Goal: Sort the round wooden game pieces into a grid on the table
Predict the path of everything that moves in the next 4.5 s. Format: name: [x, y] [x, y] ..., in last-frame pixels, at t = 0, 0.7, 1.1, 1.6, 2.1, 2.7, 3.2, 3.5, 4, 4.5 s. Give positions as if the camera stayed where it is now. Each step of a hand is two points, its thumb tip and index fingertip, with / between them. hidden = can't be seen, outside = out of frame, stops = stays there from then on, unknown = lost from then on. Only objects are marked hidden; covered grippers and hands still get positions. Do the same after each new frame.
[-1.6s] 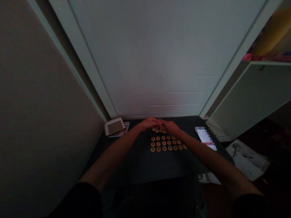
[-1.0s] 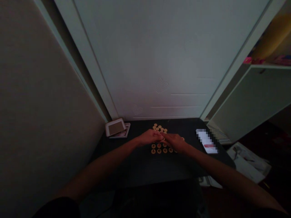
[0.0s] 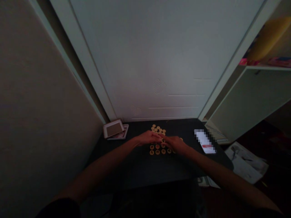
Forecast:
round wooden game piece with dark character: [163, 140] [163, 133] [164, 130] [163, 133] [165, 136] [167, 138] [167, 140] [168, 140] stops
left hand: [162, 142]/[163, 143] [163, 133]/[164, 135] [164, 131]/[166, 132] [166, 139]/[166, 132] [167, 139]/[167, 133] [168, 142]/[169, 136] [171, 145]/[169, 139] stops
right hand: [164, 145]/[159, 136] [163, 136]/[160, 128] [165, 132]/[162, 126] [167, 134]/[165, 132] [167, 133]/[162, 135] [169, 138]/[165, 132] [169, 140]/[168, 137] [170, 141]/[167, 136] [171, 142]/[168, 134] [172, 141]/[170, 135]

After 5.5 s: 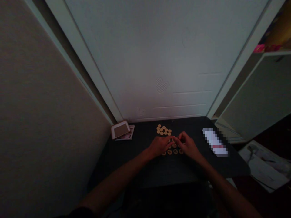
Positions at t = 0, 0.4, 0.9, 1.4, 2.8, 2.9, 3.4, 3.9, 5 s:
round wooden game piece with dark character: [173, 140] [168, 139] [153, 139] [152, 142] [153, 143] [153, 142] [153, 143] hidden hidden
left hand: [174, 144]/[174, 139] [167, 143]/[167, 137] [153, 142]/[154, 138] [153, 144]/[154, 141] [154, 145]/[153, 141] [154, 145]/[153, 141] [156, 141]/[155, 137] [161, 136]/[164, 133] [164, 136]/[167, 133]
right hand: [176, 140]/[179, 141] [174, 141]/[178, 141] [184, 137]/[187, 137] [187, 135]/[191, 136] [191, 134]/[194, 137] [191, 134]/[194, 137] [189, 133]/[191, 136] [174, 132]/[170, 131] [172, 134]/[171, 131]

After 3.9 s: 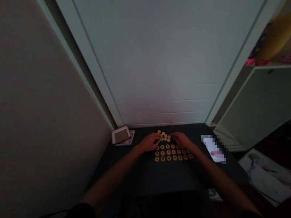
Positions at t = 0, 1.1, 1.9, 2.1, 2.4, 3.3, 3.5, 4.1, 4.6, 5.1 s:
left hand: [161, 142]/[164, 139] [164, 142]/[166, 139] [166, 141]/[168, 137] [167, 141]/[168, 137] [168, 141]/[168, 136] [168, 143]/[170, 138] [168, 143]/[170, 138] [168, 142]/[167, 138] [165, 143]/[166, 139] [164, 143]/[165, 140]
right hand: [174, 138]/[170, 137] [172, 139]/[171, 137] [169, 137]/[170, 137] [169, 138]/[170, 138] [169, 136]/[170, 138] [169, 140]/[171, 138] [169, 138]/[171, 137] [168, 139]/[170, 138] [167, 140]/[169, 138] [164, 140]/[166, 138]

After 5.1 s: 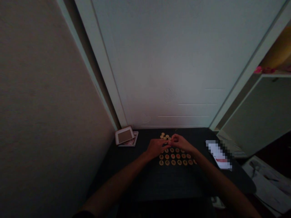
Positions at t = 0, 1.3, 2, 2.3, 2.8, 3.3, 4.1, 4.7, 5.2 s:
round wooden game piece with red character: [169, 144] [171, 144] [170, 145] [170, 144] [168, 144] [160, 148] [156, 158] stops
left hand: [170, 147]/[170, 143] [173, 144]/[171, 144] [173, 148]/[172, 142] [173, 148]/[173, 144] [170, 148]/[170, 144] [162, 150]/[161, 147] [157, 160]/[156, 158] stops
right hand: [170, 144]/[172, 141] [174, 145]/[175, 143] [173, 144]/[175, 142] [172, 144]/[174, 142] [169, 145]/[171, 141] [164, 148]/[164, 143] [168, 142]/[168, 144] [172, 139]/[172, 141] [176, 136]/[176, 137]

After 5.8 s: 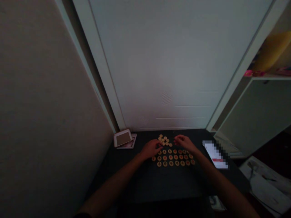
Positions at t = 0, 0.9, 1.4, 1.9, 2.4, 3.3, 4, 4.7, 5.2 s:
round wooden game piece with red character: hidden hidden hidden [164, 144] [171, 144] [173, 143] [174, 142] [172, 140] [170, 141]
left hand: [162, 148]/[162, 146] [164, 147]/[165, 148] [164, 148]/[166, 146] [165, 147]/[166, 145] [171, 147]/[173, 143] [175, 146]/[177, 143] [175, 140]/[176, 140] [175, 140]/[174, 138] [173, 141]/[170, 139]
right hand: [175, 138]/[175, 140] [180, 140]/[179, 142] [180, 139]/[179, 141] [182, 140]/[181, 141] [175, 144]/[175, 144] [175, 144]/[175, 143] [176, 143]/[176, 143] [176, 141]/[174, 139] [174, 139]/[173, 140]

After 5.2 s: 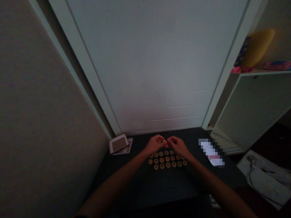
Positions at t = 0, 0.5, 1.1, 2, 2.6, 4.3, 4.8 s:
round wooden game piece with red character: [165, 142] [156, 144] [154, 145] [148, 164] [148, 171] [149, 169] [149, 169]
left hand: [168, 142]/[165, 141] [159, 141]/[155, 141] [157, 146]/[156, 144] [149, 167]/[150, 165] [150, 175]/[145, 171] [153, 151]/[147, 161] [155, 145]/[154, 149]
right hand: [169, 140]/[168, 142] [173, 135]/[172, 137] [171, 137]/[171, 138] [169, 146]/[168, 144] [170, 146]/[168, 143] [165, 143]/[163, 142] [164, 142]/[163, 142]

